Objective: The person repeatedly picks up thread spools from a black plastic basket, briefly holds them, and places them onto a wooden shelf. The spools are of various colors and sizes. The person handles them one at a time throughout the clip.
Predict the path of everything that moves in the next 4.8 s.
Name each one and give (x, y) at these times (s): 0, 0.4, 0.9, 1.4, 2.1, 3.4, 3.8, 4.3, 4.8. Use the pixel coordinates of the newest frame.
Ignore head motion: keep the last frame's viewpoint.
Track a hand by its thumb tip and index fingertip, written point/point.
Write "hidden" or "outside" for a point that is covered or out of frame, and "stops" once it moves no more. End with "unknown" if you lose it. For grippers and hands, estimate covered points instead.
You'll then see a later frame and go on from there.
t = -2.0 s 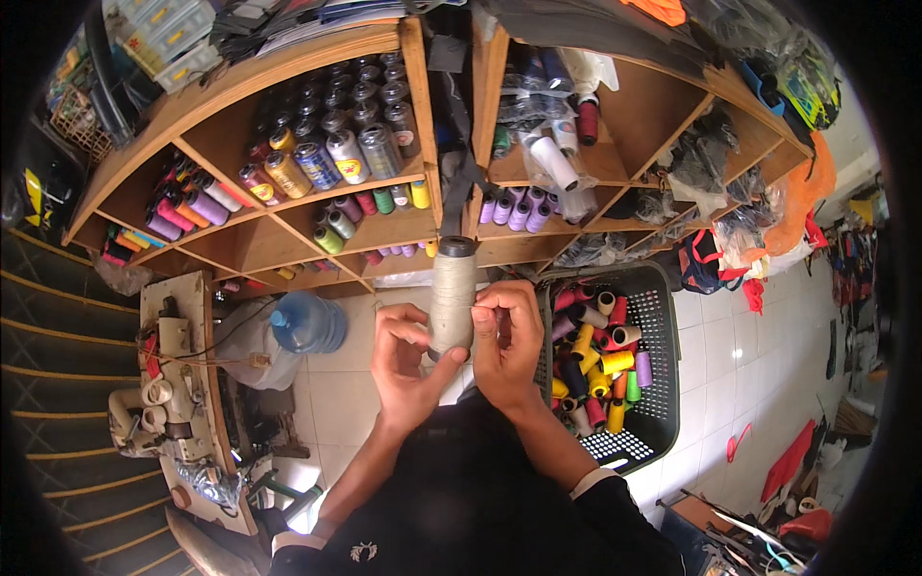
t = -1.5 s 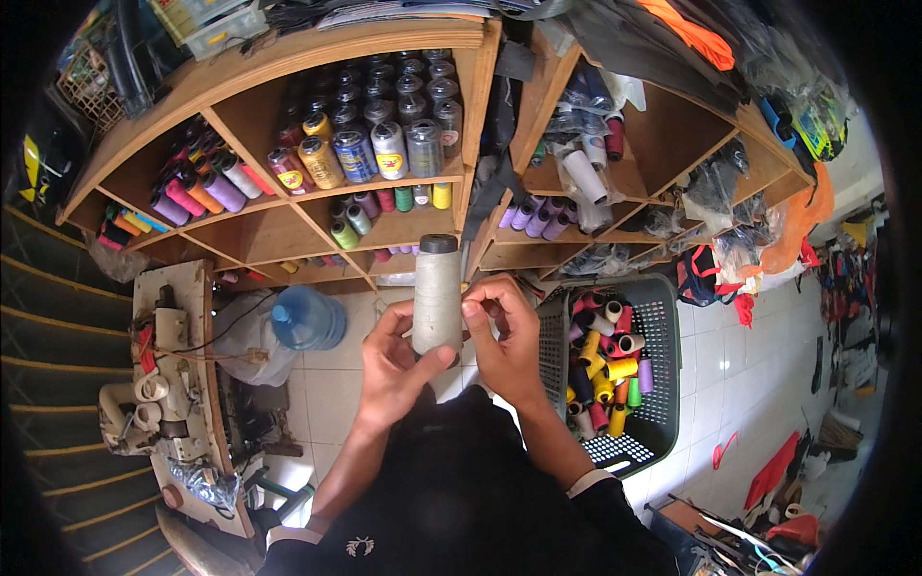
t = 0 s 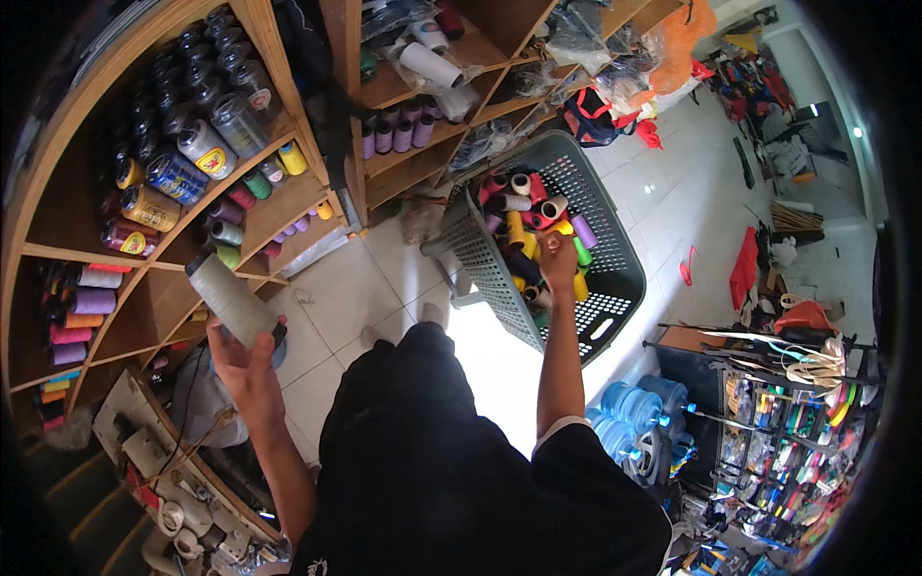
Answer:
pale grey-green thread spool: (235, 300) (239, 299) (217, 332) (230, 312) (270, 270) (295, 244) (290, 184) (298, 168) (299, 171)
left hand: (265, 331)/(238, 304) (287, 347)/(240, 314) (296, 364)/(229, 343) (293, 353)/(234, 332) (293, 323)/(260, 282) (313, 261)/(292, 248) (300, 195)/(288, 187) (306, 182)/(296, 171) (307, 186)/(294, 180)
right hand: (537, 239)/(546, 239) (393, 272)/(396, 254) (280, 343)/(269, 325) (325, 295)/(335, 302) (476, 244)/(477, 245) (314, 256)/(310, 233) (300, 214)/(304, 188) (295, 201)/(312, 176) (300, 204)/(312, 181)

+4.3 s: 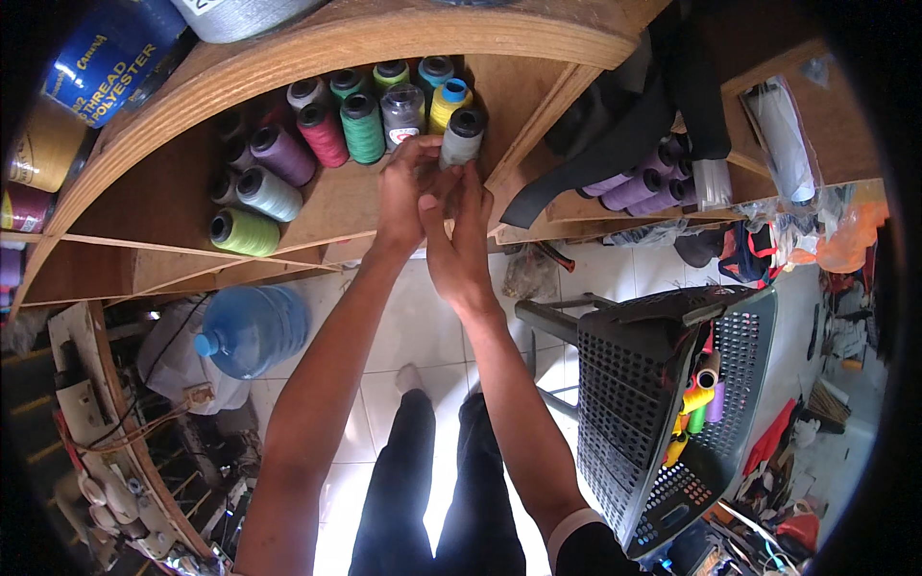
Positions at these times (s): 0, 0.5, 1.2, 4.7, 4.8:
left hand: (456, 172)/(445, 144) (452, 179)/(434, 157) (407, 234)/(404, 230) (357, 516)/(353, 517) (368, 519)/(363, 520)
right hand: (428, 199)/(471, 169) (433, 209)/(468, 177) (449, 256)/(460, 241) (604, 385)/(610, 375) (617, 389)/(620, 379)

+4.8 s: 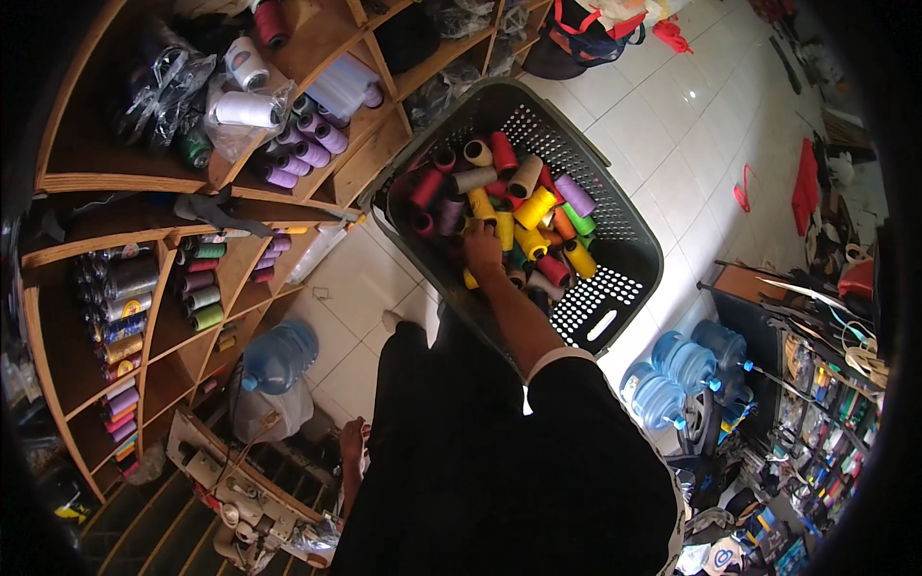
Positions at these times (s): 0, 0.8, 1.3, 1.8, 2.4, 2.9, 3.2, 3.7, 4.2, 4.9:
dark red thread spool: hidden (440, 295) (346, 297) (308, 325) (309, 341) (313, 335) (319, 333) (323, 320) (326, 321) (323, 337)
left hand: (361, 420)/(364, 424) (417, 331)/(413, 284) (383, 338)/(329, 327) (370, 354)/(282, 320) (377, 357)/(283, 329) (383, 371)/(285, 323) (389, 364)/(290, 317) (375, 347)/(297, 308) (366, 365)/(311, 313) (330, 383)/(322, 328)
right hand: (470, 239)/(471, 230) (489, 277)/(504, 253) (366, 320)/(367, 287) (341, 327)/(345, 322) (340, 347)/(334, 331) (394, 278)/(393, 251) (351, 345)/(350, 327) (357, 361)/(360, 361) (367, 330)/(373, 328) (346, 342)/(336, 298)

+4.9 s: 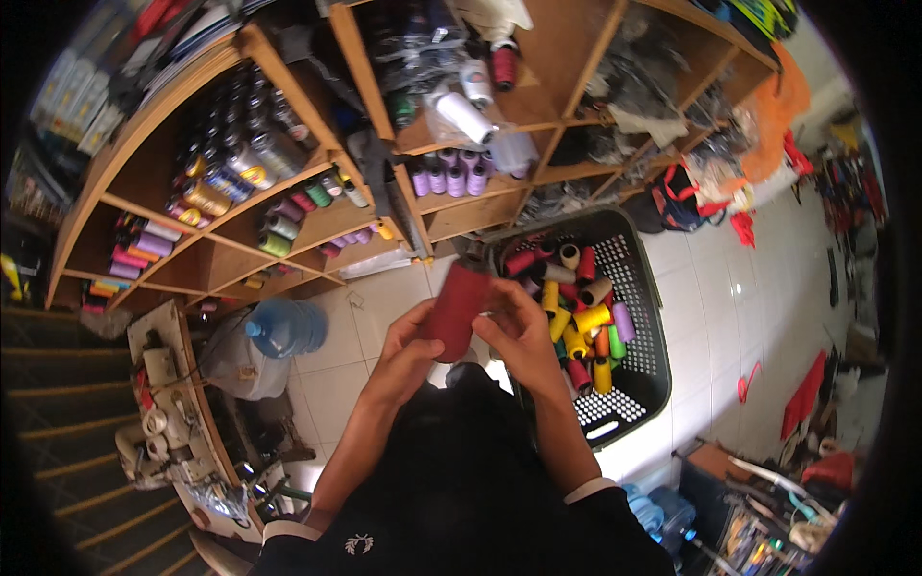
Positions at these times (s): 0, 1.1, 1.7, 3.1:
dark red thread spool: (455, 310) (248, 294) (297, 212) (314, 195)
left hand: (441, 346)/(452, 304) (335, 329)/(320, 310) (348, 231)/(335, 219) (349, 225)/(348, 216)
right hand: (474, 322)/(481, 289) (339, 320)/(340, 308) (337, 250)/(348, 219) (361, 243)/(356, 221)

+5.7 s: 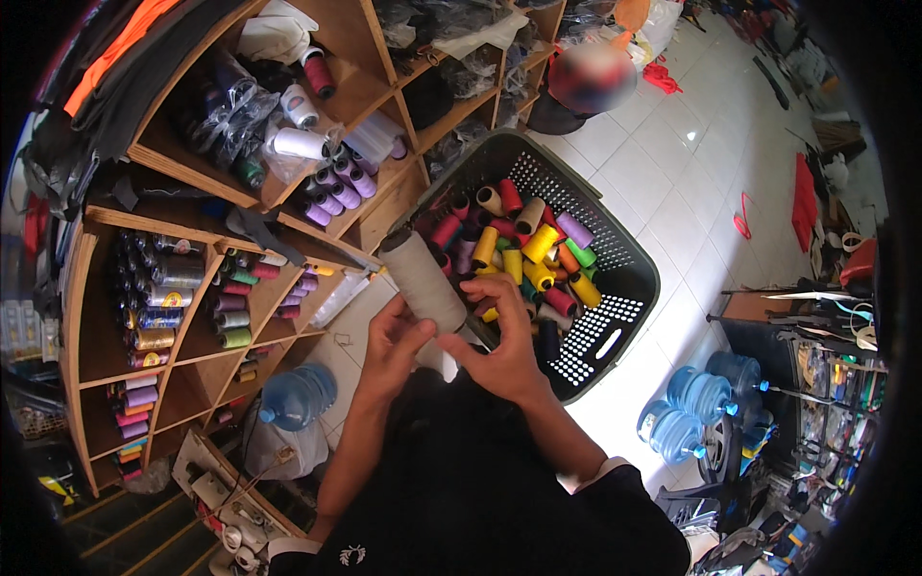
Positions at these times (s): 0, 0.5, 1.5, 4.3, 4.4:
grey-beige thread spool: (422, 282) (396, 293) (378, 298) (504, 284) (504, 284)
light purple thread spool: (575, 229) (575, 229) (575, 229) (556, 240) (551, 236)
left hand: (429, 320)/(432, 286) (399, 338)/(393, 303) (337, 330)/(374, 295) (369, 355)/(372, 357) (381, 337)/(382, 335)
right hand: (447, 335)/(466, 288) (427, 320)/(433, 314) (411, 317)/(416, 299) (571, 253)/(566, 254) (566, 256)/(561, 254)

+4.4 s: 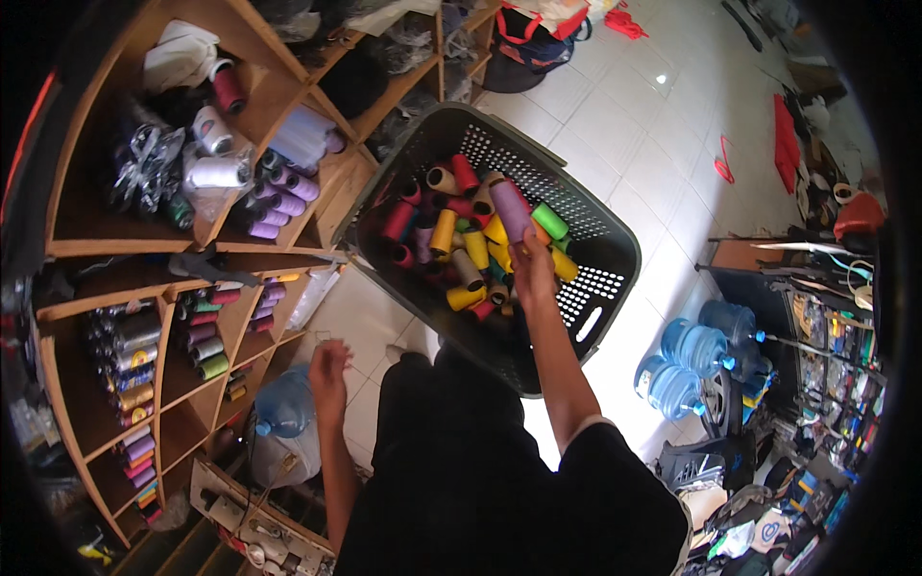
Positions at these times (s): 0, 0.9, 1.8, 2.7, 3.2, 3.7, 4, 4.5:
light purple thread spool: (511, 210) (310, 359) (301, 331) (295, 348) (300, 346) (289, 350) (306, 345) (297, 346)
left hand: (340, 349)/(343, 346) (300, 394)/(335, 329) (317, 355)/(302, 308) (334, 375)/(295, 323) (325, 368)/(295, 320) (297, 377)/(306, 323) (330, 374)/(300, 329) (324, 372)/(297, 345)
right hand: (530, 233)/(525, 228) (325, 346)/(319, 313) (395, 332)/(388, 310) (387, 356)/(376, 327) (411, 307)/(425, 302) (493, 243)/(499, 233) (356, 368)/(347, 335) (332, 365)/(335, 359)

